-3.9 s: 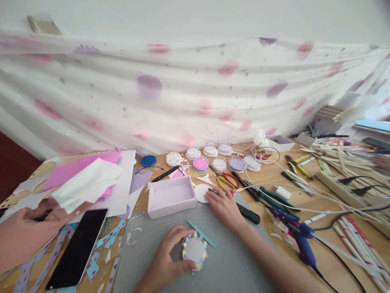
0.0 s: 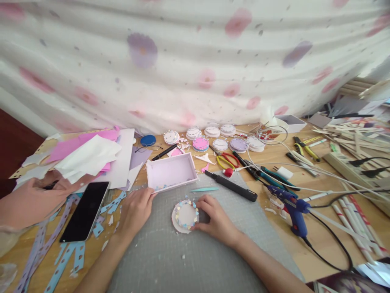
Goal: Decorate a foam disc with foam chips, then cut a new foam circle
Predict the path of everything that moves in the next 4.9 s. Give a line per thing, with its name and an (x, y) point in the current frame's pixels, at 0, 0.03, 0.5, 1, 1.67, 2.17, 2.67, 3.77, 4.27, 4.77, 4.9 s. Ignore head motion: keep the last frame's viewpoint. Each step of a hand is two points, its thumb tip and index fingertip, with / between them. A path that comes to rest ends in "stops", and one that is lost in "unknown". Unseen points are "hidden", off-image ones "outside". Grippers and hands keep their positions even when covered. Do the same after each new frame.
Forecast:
foam disc decorated with colored chips: (185, 214) (185, 214) (185, 209) (186, 209) (186, 208) (184, 209) (183, 208) (187, 209) (186, 209) (185, 199) (185, 199)
pale pink open box: (172, 173) (172, 173) (171, 164) (172, 179) (176, 159) stops
large white foam board: (119, 160) (119, 160) (119, 160) (119, 160) (119, 160) (119, 160) (119, 160) (99, 130) (89, 112) (118, 127) (133, 138)
white tissue sheet: (88, 158) (88, 158) (88, 158) (88, 158) (88, 158) (69, 144) (79, 149) (52, 144) (33, 143) (60, 162) (60, 162)
bright pink sheet: (70, 146) (70, 146) (70, 146) (70, 146) (70, 146) (91, 145) (71, 139) (75, 121) (66, 106) (61, 145) (61, 145)
left hand: (154, 195)/(154, 196) (154, 194)/(154, 196) (153, 185)/(153, 186) (146, 203)/(148, 210) (150, 173)/(152, 165) (88, 162)/(89, 156) (103, 168)/(101, 157) (110, 145)/(102, 148) (100, 126)/(92, 134) (147, 146)/(146, 134) (163, 161)/(164, 146)
right hand: (191, 229)/(193, 210) (191, 229)/(193, 210) (191, 223)/(190, 203) (191, 224)/(189, 204) (191, 227)/(188, 204) (190, 226)/(188, 205) (190, 226)/(188, 205) (190, 227)/(187, 203) (190, 226)/(188, 205) (202, 215)/(199, 191) (208, 201)/(204, 182)

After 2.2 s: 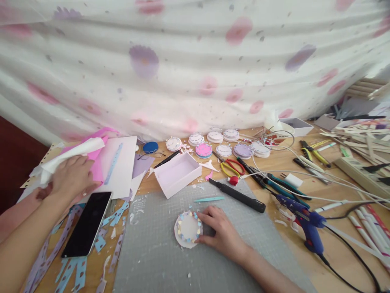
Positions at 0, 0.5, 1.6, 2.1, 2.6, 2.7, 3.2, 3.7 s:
foam disc decorated with colored chips: (189, 227) (189, 226) (192, 227) (191, 226) (190, 219) stops
large white foam board: (117, 169) (117, 169) (103, 141) (93, 125) (120, 141) (135, 152) (188, 173) (269, 159)
white tissue sheet: (73, 155) (83, 160) (56, 158) (36, 161) (61, 184) (61, 184) (76, 178) (91, 168)
bright pink sheet: (94, 155) (75, 150) (78, 134) (70, 122) (62, 167) stops
left hand: (91, 172)/(92, 166) (106, 178)/(104, 167) (113, 156)/(105, 158) (103, 139)/(95, 146) (150, 160)/(148, 147) (166, 175)/(167, 159) (104, 193)/(94, 177) (107, 177)/(109, 170)
right hand: (195, 240)/(192, 217) (195, 241)/(193, 217) (196, 241)/(192, 215) (195, 241)/(193, 217) (207, 229)/(204, 202) (214, 215)/(209, 194) (232, 183)/(227, 168) (317, 211)/(314, 193)

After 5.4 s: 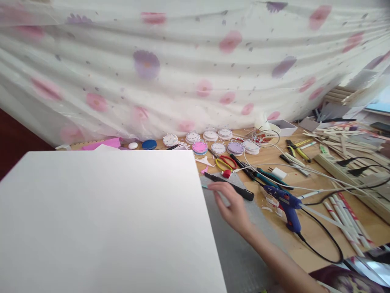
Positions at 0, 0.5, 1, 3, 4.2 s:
large white foam board: hidden (190, 257) (198, 288) (196, 240) (196, 240)
black utility knife: (232, 187) (232, 187) (232, 187) hidden (263, 219)
right hand: (215, 194)/(208, 191) (265, 221)/(258, 205) (259, 236)/(250, 220) unknown

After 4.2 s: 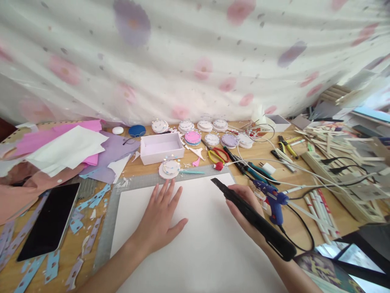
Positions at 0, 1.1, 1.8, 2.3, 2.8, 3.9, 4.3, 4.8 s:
large white foam board: (186, 238) (186, 238) (180, 244) (177, 248) (180, 246) (184, 241) stops
black utility knife: (253, 217) (236, 218) (244, 219) (240, 220) (239, 217) (194, 147) stops
left hand: (184, 216)/(183, 189) (182, 219)/(176, 191) (169, 209)/(155, 203) (170, 215)/(156, 206) (171, 216)/(157, 208) (162, 209)/(165, 188) stops
right hand: (228, 199)/(230, 190) (214, 201)/(214, 190) (214, 196)/(210, 184) (206, 196)/(198, 186) (205, 197)/(198, 188) (201, 142)/(197, 137) (205, 146)/(208, 141) (203, 140)/(199, 138)

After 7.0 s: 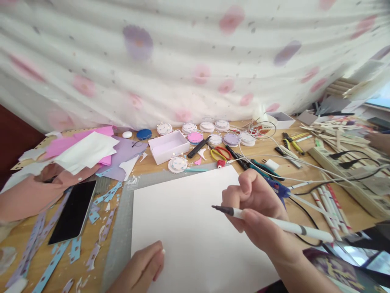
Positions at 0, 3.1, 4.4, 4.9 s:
foam disc decorated with colored chips: (179, 163) (176, 162) (197, 159) (197, 159)
white marker pen with black tip: (273, 223) (187, 171) (199, 194) (192, 194)
small white pen cap: (163, 251) hidden (130, 142) (128, 126)
left hand: (164, 256)/(155, 278) (225, 250)/(221, 249) (135, 142)/(133, 142) (135, 129)/(130, 128)
right hand: (244, 208)/(247, 197) (177, 168)/(176, 164) (193, 187)/(186, 183) (188, 194)/(181, 191)

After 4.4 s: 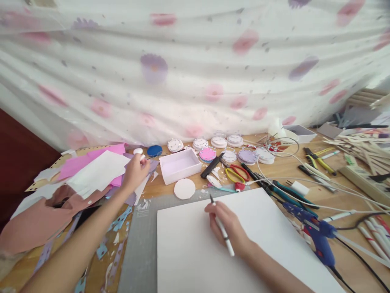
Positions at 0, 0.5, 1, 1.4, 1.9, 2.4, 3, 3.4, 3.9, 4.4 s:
white marker pen with black tip: (222, 228) (213, 227) (212, 227) (213, 230) (219, 240) (209, 268) (208, 265) (207, 263) stops
blue round lid: (154, 151) (154, 151) (159, 148) (148, 138) (179, 244) (175, 244) (178, 239) stops
small white pen cap: (143, 161) (141, 142) (141, 137) (142, 132) (172, 237) (164, 249) (172, 274) (175, 265) hidden hidden
left hand: (149, 161)/(146, 161) (147, 145)/(143, 144) (161, 142)/(156, 139) (155, 144)/(138, 133) (182, 256)/(176, 230) (176, 257)/(168, 248) (169, 270)/(176, 269) (170, 260)/(176, 253) (176, 257)/(181, 240) (183, 258)/(184, 239)
right hand: (214, 218)/(206, 213) (208, 225)/(200, 221) (209, 225)/(201, 221) (209, 228)/(199, 221) (210, 236)/(202, 231) (200, 259)/(188, 258) (198, 255)/(190, 251) stops

